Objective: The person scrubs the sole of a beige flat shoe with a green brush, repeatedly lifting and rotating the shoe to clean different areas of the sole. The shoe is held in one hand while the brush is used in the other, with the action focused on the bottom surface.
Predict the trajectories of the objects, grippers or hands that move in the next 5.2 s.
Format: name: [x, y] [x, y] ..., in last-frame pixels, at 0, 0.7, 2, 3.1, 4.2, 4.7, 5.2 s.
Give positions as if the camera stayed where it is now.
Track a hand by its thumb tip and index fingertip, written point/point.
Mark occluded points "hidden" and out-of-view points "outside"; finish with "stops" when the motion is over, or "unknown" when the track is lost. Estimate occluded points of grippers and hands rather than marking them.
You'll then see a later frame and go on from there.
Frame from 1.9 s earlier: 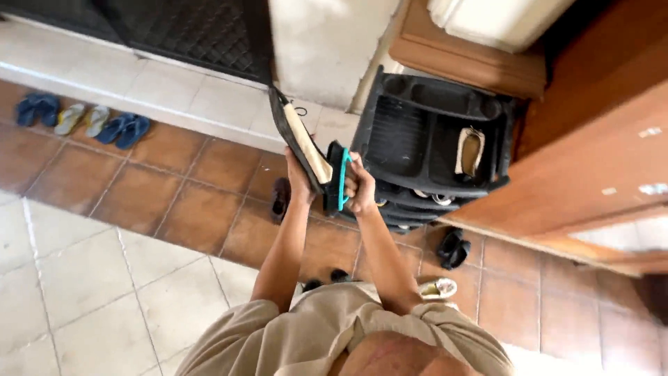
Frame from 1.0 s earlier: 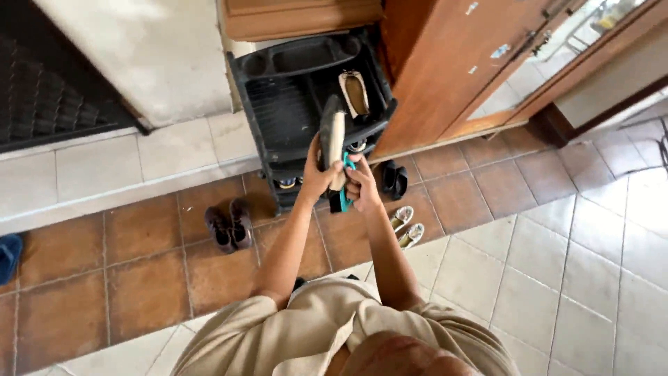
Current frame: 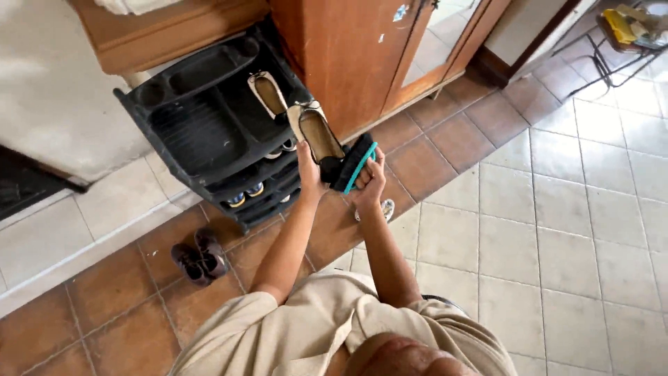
beige flat shoe with black toe: [315, 136] [362, 121] [420, 113] [420, 114] [416, 121] [421, 120] [416, 115]
green scrub brush: [355, 163] [399, 164] [434, 168] [439, 165] [435, 167] [434, 171] [429, 167]
left hand: [300, 138]/[296, 142] [369, 143]/[339, 122] [420, 131]/[413, 127] [417, 138]/[400, 106] [414, 144]/[407, 141] [416, 142]/[412, 143] [417, 132]/[399, 114]
right hand: [368, 160]/[375, 150] [412, 160]/[422, 154] [446, 170]/[459, 167] [451, 168]/[463, 169] [449, 167]/[460, 167] [447, 171]/[459, 169] [439, 168]/[453, 166]

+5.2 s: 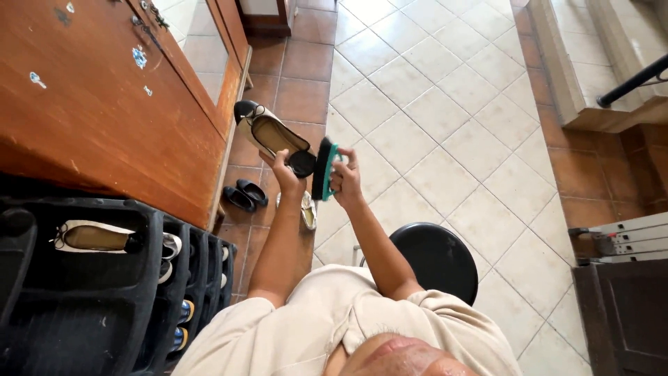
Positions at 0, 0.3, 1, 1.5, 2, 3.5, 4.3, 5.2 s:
beige flat shoe with black toe: [273, 138] [267, 137] [247, 134] [249, 135] [225, 153] [196, 193] [113, 310] outside
green scrub brush: [325, 169] [317, 173] [296, 176] [290, 179] [274, 182] [235, 191] [142, 298] outside
left hand: [288, 151]/[259, 148] [258, 138]/[250, 139] [249, 142]/[234, 137] [265, 149]/[241, 139] [245, 164]/[219, 158] [217, 204]/[192, 203] [142, 313]/[122, 316] outside
right hand: [332, 163]/[340, 153] [323, 164]/[331, 154] [297, 175]/[299, 163] [291, 178]/[291, 165] [272, 176]/[271, 164] [237, 183]/[235, 169] [135, 288]/[124, 278] outside

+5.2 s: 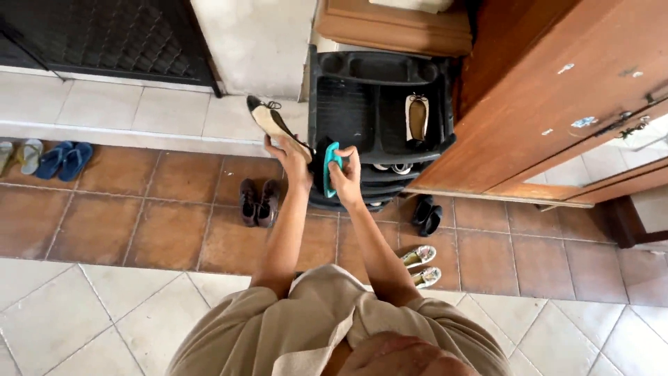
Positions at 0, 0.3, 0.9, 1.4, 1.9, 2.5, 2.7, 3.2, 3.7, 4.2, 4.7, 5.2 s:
beige flat shoe with black toe: [280, 128] [261, 124] [235, 133] [212, 130] [193, 147] [171, 182] [168, 198] [173, 209] [146, 244] [138, 245] [146, 220] [174, 180]
green scrub brush: [329, 168] [316, 163] [281, 181] [276, 163] [262, 147] [253, 191] [230, 189] [228, 206] [212, 213] [220, 214] [225, 195] [244, 162]
left hand: [276, 135]/[266, 134] [281, 126]/[250, 130] [260, 147]/[221, 148] [244, 142]/[200, 144] [212, 152]/[186, 169] [180, 187]/[170, 188] [174, 201]/[165, 203] [177, 211]/[159, 216] [154, 243]/[136, 263] [157, 251]/[137, 272] [159, 208]/[155, 226] [182, 169]/[181, 186]
right hand: [331, 162]/[335, 152] [318, 158]/[326, 148] [281, 176]/[283, 161] [275, 156]/[276, 141] [265, 139]/[266, 126] [244, 184]/[232, 173] [225, 176]/[219, 164] [212, 202]/[201, 192] [204, 207]/[192, 197] [213, 213]/[199, 205] [219, 189]/[213, 179] [243, 155]/[241, 142]

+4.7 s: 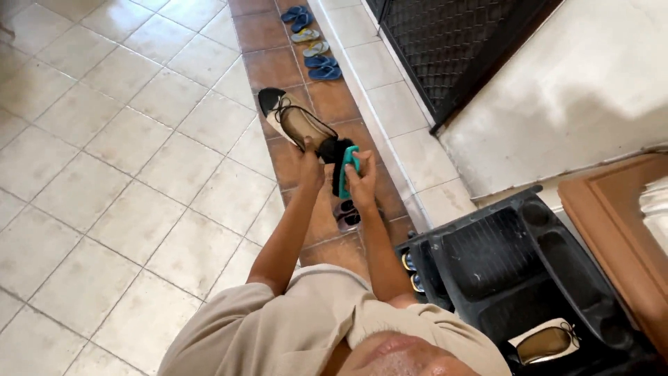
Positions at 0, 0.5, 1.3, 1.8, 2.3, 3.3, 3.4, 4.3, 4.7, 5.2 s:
beige flat shoe with black toe: [299, 124] [339, 127] [372, 144] [448, 196] [505, 305] outside outside outside outside outside
green scrub brush: [345, 169] [381, 169] [387, 206] [438, 265] [454, 362] outside outside outside outside outside
left hand: [311, 127]/[298, 133] [349, 127]/[336, 135] [377, 155]/[361, 147] [455, 209]/[440, 193] [498, 299]/[495, 292] outside outside outside outside outside
right hand: [348, 162]/[353, 153] [386, 165]/[396, 158] [391, 205]/[402, 200] [445, 268]/[459, 274] [462, 369]/outside outside outside outside outside outside

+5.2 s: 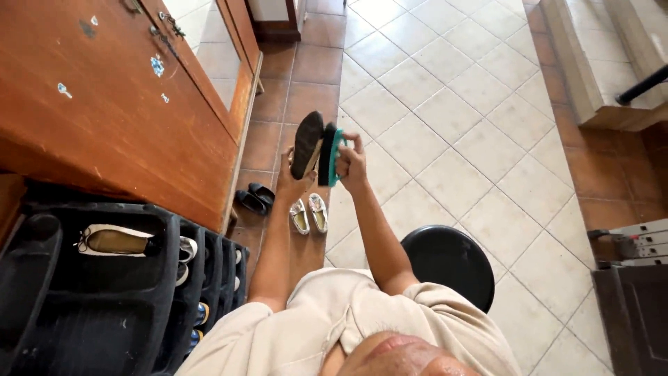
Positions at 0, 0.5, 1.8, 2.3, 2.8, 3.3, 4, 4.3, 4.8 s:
beige flat shoe with black toe: [307, 145] [314, 154] [311, 162] [315, 158] [295, 144] [258, 161] [256, 162] [261, 165] [268, 156]
green scrub brush: [331, 156] [338, 158] [338, 174] [342, 160] [322, 165] [320, 177] [315, 179] stops
left hand: [318, 174]/[296, 144] [324, 178]/[303, 143] [319, 184]/[305, 150] [314, 187]/[303, 153] [309, 159]/[280, 141] [269, 153]/[265, 158] [269, 156]/[260, 158] [269, 160]/[270, 154] [276, 162]/[280, 161]
right hand: [340, 147]/[346, 136] [348, 151]/[355, 140] [344, 165]/[350, 151] [345, 152]/[355, 142] [322, 162]/[327, 148] [320, 176]/[324, 162] stops

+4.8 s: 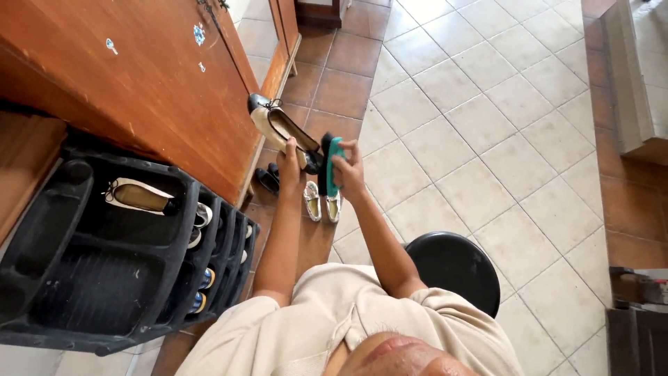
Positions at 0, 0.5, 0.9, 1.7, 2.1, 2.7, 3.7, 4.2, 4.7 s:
beige flat shoe with black toe: [285, 132] [278, 134] [275, 134] [238, 161] [193, 198] [107, 314] outside outside outside
green scrub brush: [330, 165] [325, 174] [327, 171] [293, 182] [248, 216] [171, 292] outside outside outside
left hand: [292, 139]/[296, 139] [297, 143]/[264, 140] [288, 145]/[264, 137] [247, 164]/[230, 172] [202, 201]/[194, 204] [117, 316]/[111, 321] outside outside outside
right hand: [332, 156]/[340, 144] [325, 168]/[331, 152] [326, 164]/[328, 148] [294, 172]/[295, 158] [246, 205]/[244, 189] [159, 283]/[149, 272] outside outside outside

